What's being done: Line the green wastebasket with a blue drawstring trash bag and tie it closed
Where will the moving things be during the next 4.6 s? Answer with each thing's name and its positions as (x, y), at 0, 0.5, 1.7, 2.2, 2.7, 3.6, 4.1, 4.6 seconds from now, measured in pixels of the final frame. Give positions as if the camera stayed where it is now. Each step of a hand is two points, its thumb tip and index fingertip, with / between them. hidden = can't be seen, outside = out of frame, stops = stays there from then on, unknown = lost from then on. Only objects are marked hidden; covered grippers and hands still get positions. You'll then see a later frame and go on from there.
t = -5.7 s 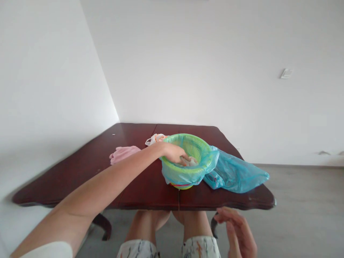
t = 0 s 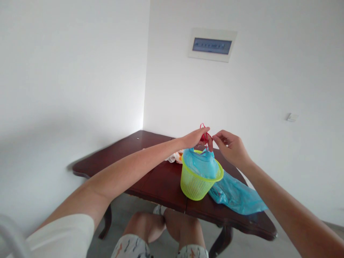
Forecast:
blue drawstring trash bag: (201, 163) (201, 165) (199, 162) (207, 162) (202, 167) (217, 121) (203, 136) (193, 147)
right hand: (211, 135)/(214, 143) (213, 139)/(214, 145) (209, 136)/(203, 137) (213, 140)/(214, 152) (198, 157)/(203, 158) (210, 132)/(214, 120) unknown

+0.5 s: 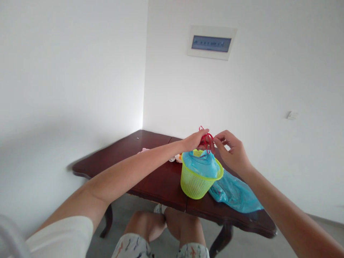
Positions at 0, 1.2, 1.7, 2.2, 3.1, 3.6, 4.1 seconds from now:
blue drawstring trash bag: (201, 164) (199, 162) (207, 161) (202, 166) (217, 120) (203, 135) (193, 146)
right hand: (213, 138)/(214, 144) (209, 135)/(202, 136) (213, 139)/(214, 150) (198, 156)/(203, 157) (209, 131)/(214, 119) unknown

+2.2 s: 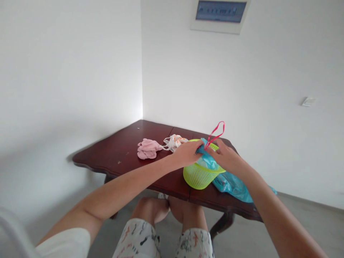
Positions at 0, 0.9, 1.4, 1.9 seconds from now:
blue drawstring trash bag: (207, 158) (224, 106) (207, 125) (196, 136)
left hand: (202, 154)/(204, 151) (169, 166)/(171, 167) (169, 169)/(172, 170) (169, 169)/(172, 171)
right hand: (203, 147)/(208, 148) (215, 119)/(221, 105) unknown

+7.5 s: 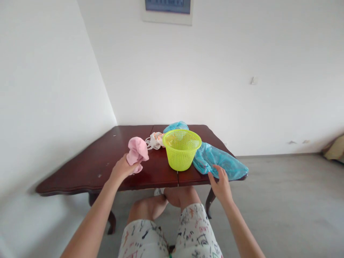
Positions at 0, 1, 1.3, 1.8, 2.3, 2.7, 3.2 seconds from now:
blue drawstring trash bag: (220, 161) (222, 161) (222, 163) (214, 168) (216, 179) (219, 185) (216, 194)
green mesh wastebasket: (182, 150) (183, 149) (178, 146) (176, 146) (173, 147) stops
pink cloth: (137, 153) (139, 160) stops
left hand: (142, 163)/(133, 159) (180, 155)/(175, 149) (176, 152)/(171, 150) (190, 171)/(191, 165) (177, 146)/(175, 136) (183, 153)/(181, 144) (201, 179)/(198, 183)
right hand: (208, 173)/(210, 166) (209, 171)/(210, 172) (222, 172)/(223, 179) (220, 173)/(224, 183) (222, 177)/(227, 188) (239, 171)/(239, 180) (224, 182)/(215, 175)

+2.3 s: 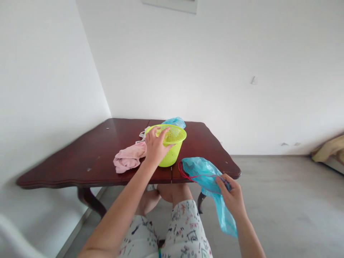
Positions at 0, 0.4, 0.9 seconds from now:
blue drawstring trash bag: (211, 183) (214, 191) (212, 209)
left hand: (172, 143)/(170, 133) (178, 151)/(177, 141) (195, 180)/(191, 183)
right hand: (216, 177)/(221, 188) (234, 172)/(233, 182) (218, 183)/(209, 175)

